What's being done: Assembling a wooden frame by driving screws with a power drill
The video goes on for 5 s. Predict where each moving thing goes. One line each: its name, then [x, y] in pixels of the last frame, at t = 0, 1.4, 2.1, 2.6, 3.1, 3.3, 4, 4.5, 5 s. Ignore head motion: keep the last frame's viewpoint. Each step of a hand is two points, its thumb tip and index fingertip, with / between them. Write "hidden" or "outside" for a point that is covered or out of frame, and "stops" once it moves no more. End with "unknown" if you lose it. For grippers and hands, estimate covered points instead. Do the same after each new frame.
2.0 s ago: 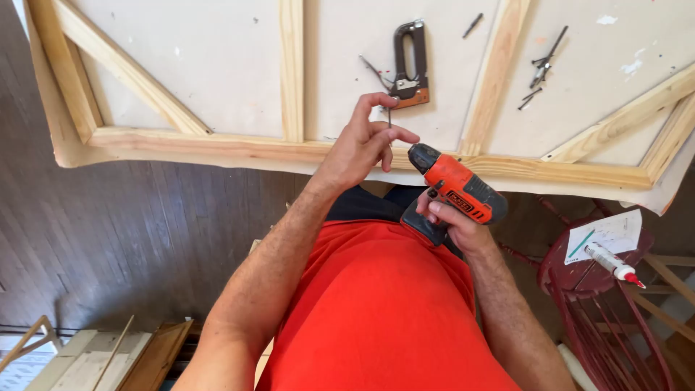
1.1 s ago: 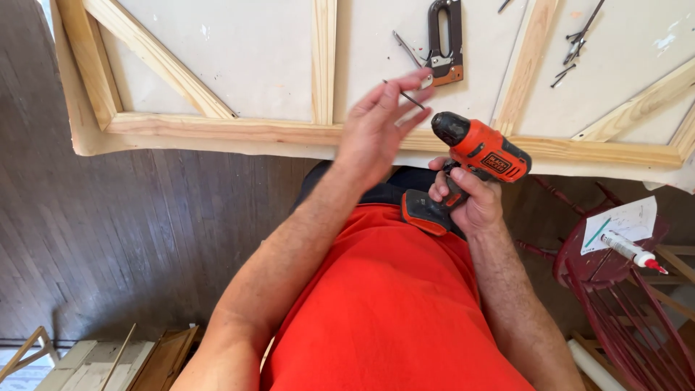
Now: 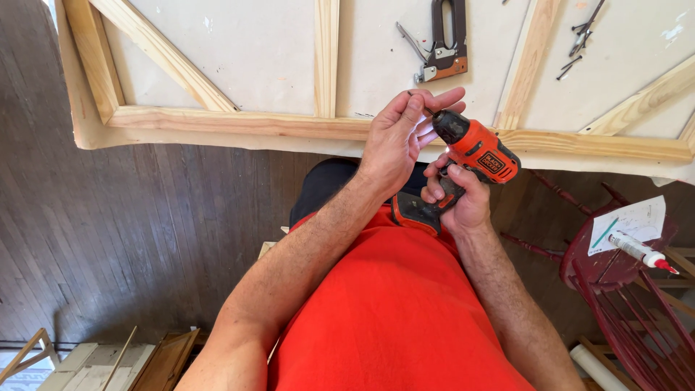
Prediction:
orange and black cordless drill: [474, 157] [441, 190] [505, 98] [528, 101] [541, 117] [519, 129] [388, 275] [403, 277] [430, 173]
thin twist drill bit: [424, 108] [386, 118] [433, 87] [458, 79] [473, 94] [448, 111] [363, 224] [379, 221] [373, 149]
left hand: [419, 92]/[434, 102] [429, 100]/[417, 109] [363, 138]/[341, 124] [377, 115]/[354, 129] [445, 76]/[449, 78] [399, 138]/[389, 154] [281, 216]/[285, 212] [320, 178]/[328, 176] [314, 145]/[307, 138]
right hand: [451, 170]/[439, 163] [421, 182]/[429, 169] [491, 113]/[478, 112] [510, 112]/[496, 109] [523, 129]/[507, 125] [499, 144]/[485, 140] [369, 276]/[373, 261] [382, 276]/[390, 260] [410, 183]/[408, 186]

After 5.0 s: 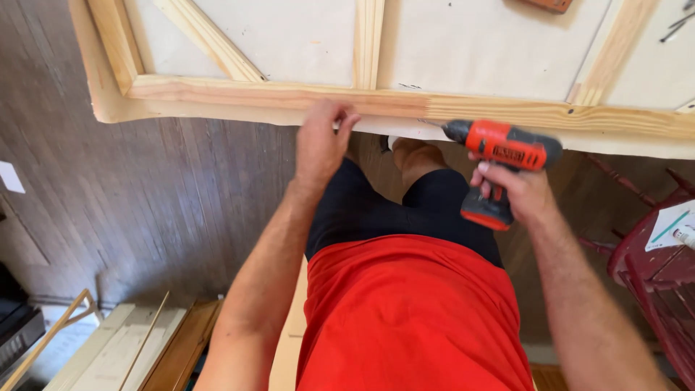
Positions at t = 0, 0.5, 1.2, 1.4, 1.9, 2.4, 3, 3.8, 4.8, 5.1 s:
orange and black cordless drill: [503, 154] [469, 47] [454, 43] [448, 37] [457, 68] [456, 67] [454, 70] [452, 70] [451, 58] [452, 57]
thin twist drill bit: [431, 123] [392, 72] [383, 70] [383, 61] [385, 74] [383, 70] stops
left hand: [360, 117]/[352, 109] [360, 116]/[346, 73] [359, 107]/[341, 79] [357, 106]/[340, 79] [355, 106]/[340, 76] [355, 105]/[339, 76] [354, 101]/[340, 75] stops
right hand: [477, 166]/[472, 169] [456, 71]/[449, 76] [447, 66]/[439, 71] [438, 58]/[439, 64] [443, 81]/[433, 92] [440, 78]/[428, 88] [438, 83]/[431, 94] [435, 82]/[430, 90] [436, 75]/[434, 84] [436, 74]/[434, 84]

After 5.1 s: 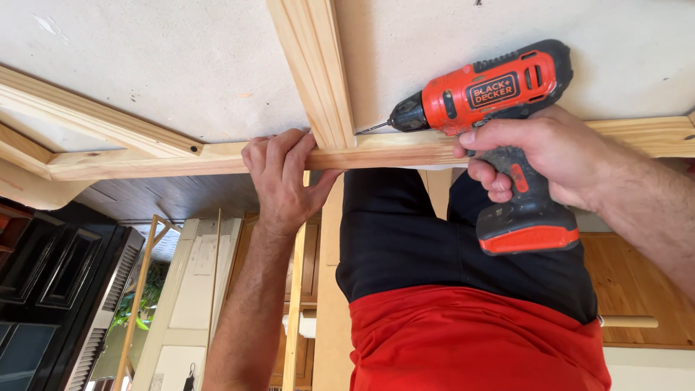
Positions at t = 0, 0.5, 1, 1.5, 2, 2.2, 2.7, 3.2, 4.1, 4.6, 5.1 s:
orange and black cordless drill: [494, 104] [481, 91] [467, 71] [460, 58] [460, 56] [463, 53] [464, 56] [459, 56] [458, 73] [453, 68] [451, 67]
thin twist drill bit: [371, 128] [364, 128] [361, 126] [361, 124] [363, 131] [364, 132] [365, 135] [366, 142] [365, 154] stops
left hand: [341, 162]/[312, 136] [341, 164]/[310, 139] [339, 165]/[311, 139] [339, 157]/[312, 135] [337, 180]/[350, 168] [351, 194]/[362, 176] [391, 159]/[380, 166] [399, 147]/[368, 151] [405, 169]/[380, 152] [339, 186]/[353, 153] [351, 178]/[351, 148]
right hand: [463, 143]/[460, 152] [454, 135]/[471, 150] [450, 117]/[441, 126] [437, 105]/[447, 117] [452, 104]/[438, 119] [448, 107]/[443, 119] [449, 110]/[444, 120] [451, 108]/[444, 120] [450, 124]/[464, 138] [449, 123]/[453, 134] [445, 121]/[453, 134]

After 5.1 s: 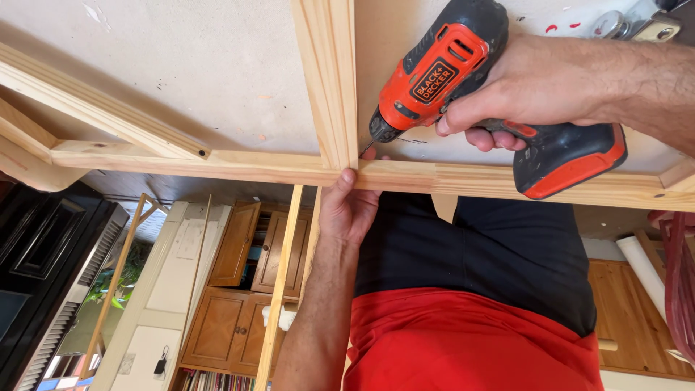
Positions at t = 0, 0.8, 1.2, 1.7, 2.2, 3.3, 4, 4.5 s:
orange and black cordless drill: [451, 85] [466, 91] [464, 95] [453, 92] [446, 87] [441, 92] [440, 103] [443, 104]
left hand: [351, 173]/[352, 145] [354, 176]/[355, 154] [354, 175]/[354, 150] [354, 175]/[354, 152] [355, 174]/[355, 152] [357, 176]/[354, 148] [359, 177]/[361, 155] [360, 177]/[363, 158]
right hand: [441, 131]/[447, 142] [456, 142]/[452, 148] [451, 143]/[473, 156] [443, 140]/[470, 151] [446, 134]/[470, 146] [439, 138]/[471, 150] [443, 145]/[471, 157] [438, 149]/[458, 162]

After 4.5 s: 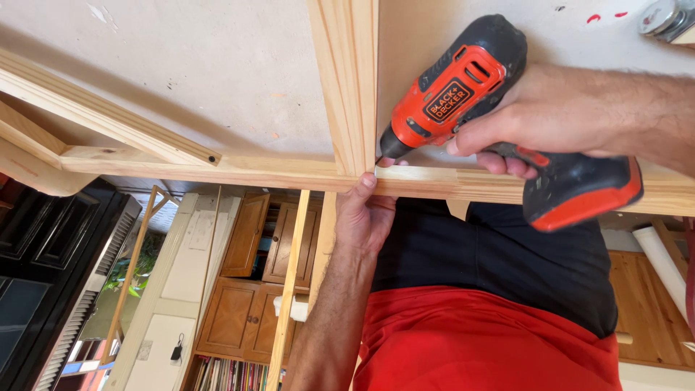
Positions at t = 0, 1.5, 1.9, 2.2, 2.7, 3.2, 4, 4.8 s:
orange and black cordless drill: [463, 104] [472, 112] [479, 109] [528, 160] [583, 216] [616, 244] [526, 315] [498, 298]
thin twist drill bit: [379, 161] hidden hidden hidden [422, 206] [465, 219] [482, 229] [522, 233]
left hand: [372, 177]/[375, 157] [385, 176]/[377, 149] [383, 176]/[377, 144] [372, 168]/[372, 141] [386, 181]/[377, 158] [394, 176]/[382, 141] [573, 284]/[561, 249] [560, 243]/[567, 239]
right hand: [456, 152]/[477, 165] [435, 131]/[459, 161] [441, 133]/[459, 166] unknown

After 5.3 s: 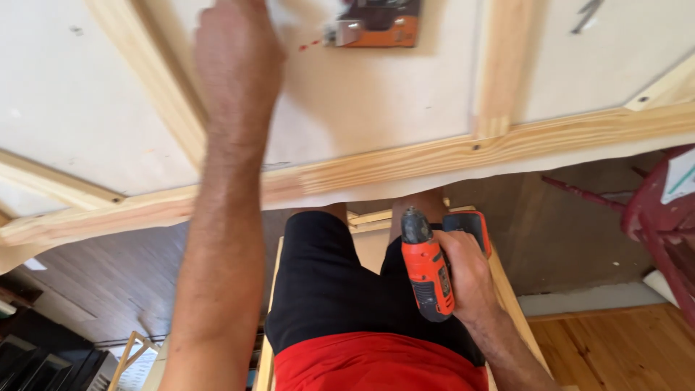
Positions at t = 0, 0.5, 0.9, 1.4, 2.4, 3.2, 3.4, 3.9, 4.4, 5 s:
orange and black cordless drill: [429, 266] [527, 245] [551, 241] [613, 222] outside [630, 197] [553, 238] [504, 263] [418, 231] [343, 254]
thin twist drill bit: [294, 105] outside stops
long screwdriver bit with white band: hidden outside outside outside hidden [585, 31] [554, 75] [449, 117] [307, 155] [252, 192]
small bunch of black screws: [587, 15] [587, 15] [584, 19] [579, 23] [630, 80] stops
left hand: [246, 22]/[251, 22] outside outside outside outside [560, 27]/[586, 32] [534, 60]/[557, 72] [432, 100]/[457, 115] [293, 147]/[307, 155] [245, 188]/[254, 196]
right hand: [435, 253]/[430, 235] [531, 236]/[526, 216] [544, 242]/[553, 213] [576, 227]/[595, 208] [656, 168]/[643, 138] [562, 199]/[565, 182] [498, 208]/[528, 214] [458, 264]/[494, 232] [374, 245]/[407, 206] [336, 264]/[355, 251]

